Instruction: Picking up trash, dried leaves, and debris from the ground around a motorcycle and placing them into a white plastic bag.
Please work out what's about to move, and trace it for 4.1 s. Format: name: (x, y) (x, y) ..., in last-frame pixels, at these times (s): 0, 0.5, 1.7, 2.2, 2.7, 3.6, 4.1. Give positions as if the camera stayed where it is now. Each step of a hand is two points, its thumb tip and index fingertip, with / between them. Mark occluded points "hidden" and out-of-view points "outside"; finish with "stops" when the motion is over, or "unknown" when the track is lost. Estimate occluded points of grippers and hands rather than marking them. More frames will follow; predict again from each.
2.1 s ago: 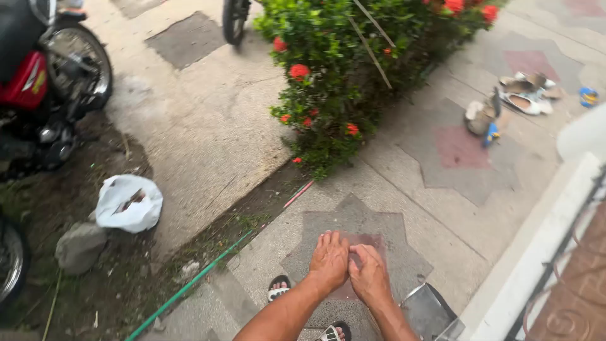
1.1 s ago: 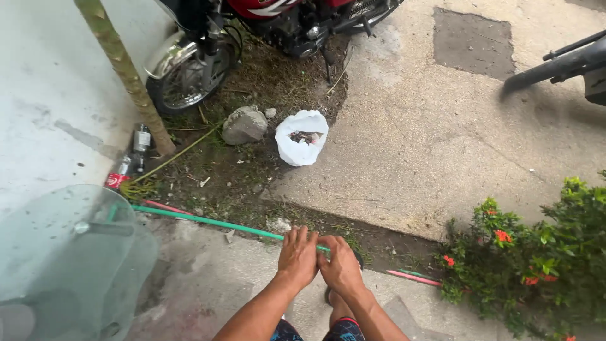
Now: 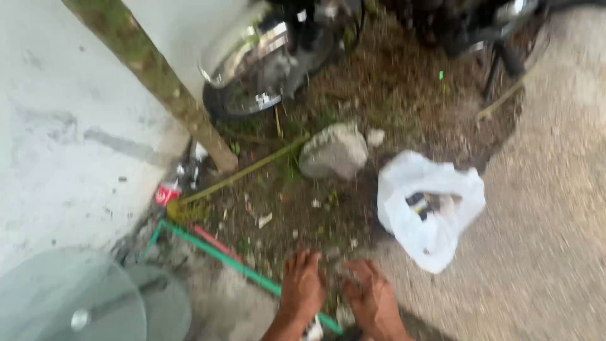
bunch of long stalks with a wilted leaf: (237, 177) (237, 177) (237, 177) (237, 177) (237, 177) (237, 177) (246, 165)
left hand: (323, 267)/(321, 251) (297, 198)/(296, 188) (274, 122)/(274, 124) (283, 114)/(286, 116) (282, 113)/(286, 118) (288, 105)/(293, 111) (284, 151)/(286, 143)
right hand: (350, 274)/(350, 258) (314, 198)/(314, 191) (317, 169)/(321, 151) (322, 171)/(324, 151) (321, 170)/(322, 149) (317, 173)/(315, 154) (314, 167)/(313, 146)

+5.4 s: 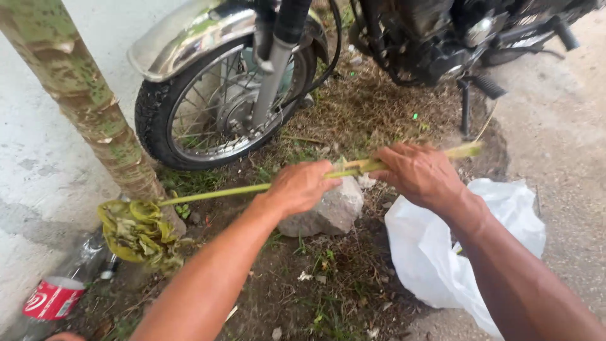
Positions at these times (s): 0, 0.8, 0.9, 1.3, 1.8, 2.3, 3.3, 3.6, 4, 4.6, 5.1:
white plastic bag: (454, 251) (454, 251) (454, 251) (454, 251) (454, 251) (454, 251) (454, 251) (454, 251) (454, 251) (454, 251) (421, 237)
bunch of long stalks with a wilted leaf: (275, 186) (358, 177) (359, 182) (374, 171) (457, 170) (412, 161) (479, 133) (477, 142) outside (525, 189) (418, 225)
left hand: (339, 183)/(321, 183) (403, 96)/(391, 114) (401, 95)/(390, 117) (379, 104)/(393, 109) (424, 190)/(412, 199) (397, 172)/(392, 168) (414, 117)/(410, 120) (446, 81)/(452, 86) (568, 115)/(555, 92) (454, 196)/(467, 185) (388, 166)/(410, 148)
right hand: (369, 174)/(377, 160) (378, 133)/(376, 104) (374, 138)/(370, 106) (375, 140)/(375, 138) (554, 83)/(548, 96) (426, 148)/(434, 151) (456, 113)/(462, 117) (456, 126)/(459, 121) outside (513, 202)/(537, 197) (427, 233)/(413, 202)

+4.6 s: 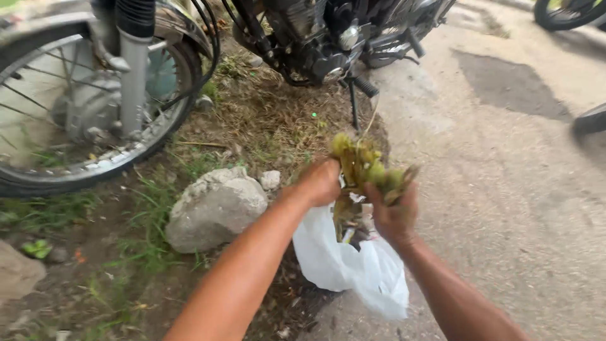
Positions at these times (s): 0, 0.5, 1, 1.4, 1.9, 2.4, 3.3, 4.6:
white plastic bag: (350, 256) (282, 240) (293, 240) (264, 232) (308, 234) (300, 239) (290, 238) (269, 247)
bunch of long stalks with a wilted leaf: (371, 175) (291, 223) (231, 259) stops
left hand: (330, 187)/(341, 175) (258, 167)/(278, 146) (229, 181)/(232, 167) (158, 233)/(158, 213) outside outside (81, 278)/(83, 271) outside
right hand: (370, 187)/(385, 180) (323, 223)/(309, 196) (340, 204)/(351, 168) outside/(290, 314) outside (273, 310)/(266, 318) (299, 197)/(304, 193) outside

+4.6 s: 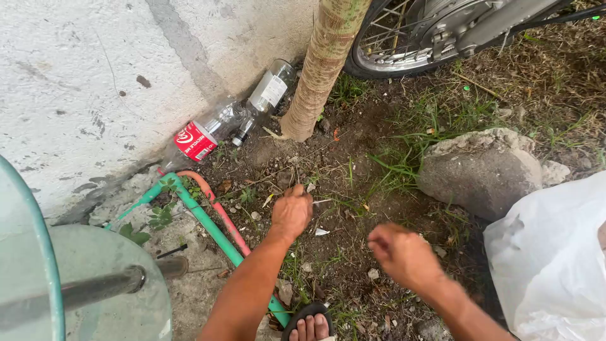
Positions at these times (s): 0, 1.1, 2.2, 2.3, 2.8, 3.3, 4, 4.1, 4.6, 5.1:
left hand: (298, 207)/(304, 206) outside (348, 230)/(349, 224) (314, 226)/(318, 219) (273, 193)/(268, 183) (266, 195)/(266, 194) (218, 189)/(214, 181) (222, 190)/(217, 181) (245, 176)/(240, 175) (433, 183)/(435, 178)
right hand: (372, 243)/(375, 240) outside (409, 233)/(405, 219) (388, 240)/(383, 224) (377, 240)/(378, 234) (383, 240)/(386, 230) (383, 242)/(384, 230) (382, 242)/(383, 231) (383, 243)/(384, 232) (541, 221)/(545, 208)

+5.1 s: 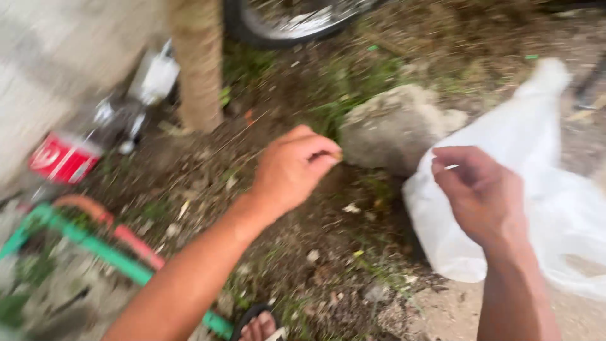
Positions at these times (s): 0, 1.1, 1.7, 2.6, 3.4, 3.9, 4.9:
white plastic bag: (526, 185) (503, 205) outside outside outside outside outside
orange cigarette butt: hidden (538, 208) (538, 208) (538, 208) (548, 198) hidden hidden
left hand: (332, 157)/(333, 151) (545, 125)/(529, 97) outside outside outside outside outside
right hand: (434, 172)/(437, 159) (553, 225)/(565, 209) outside outside (540, 205)/(543, 207) (583, 183)/(579, 190) outside

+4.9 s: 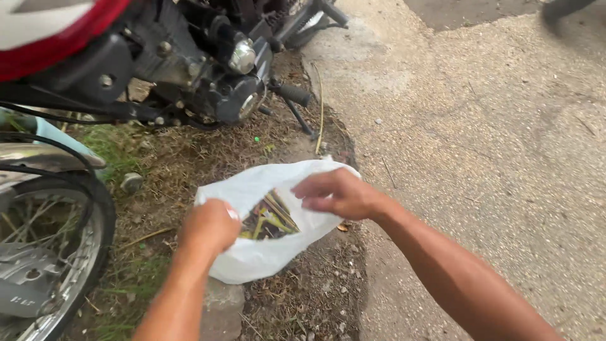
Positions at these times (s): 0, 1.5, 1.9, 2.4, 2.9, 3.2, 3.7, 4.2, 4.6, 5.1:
white plastic bag: (270, 218) (272, 178) (264, 195) (287, 189) (289, 187) (289, 190) (291, 198) (283, 205) (284, 205) (292, 204)
left hand: (240, 224)/(230, 215) (223, 144)/(211, 99) (219, 190)/(214, 148) (251, 172)/(251, 130) (261, 171)/(260, 131) (266, 167)/(264, 130) (264, 165)/(258, 127) (243, 194)/(252, 163) (242, 182)/(244, 153) (253, 172)/(250, 139)
right hand: (315, 210)/(302, 188) (358, 120)/(355, 116) (354, 191)/(347, 189) (340, 182)/(341, 175) (341, 180)/(340, 177) (335, 136)/(335, 138) (298, 156)/(287, 142) (324, 192)/(320, 165) (328, 180)/(323, 184) (336, 129)/(336, 135)

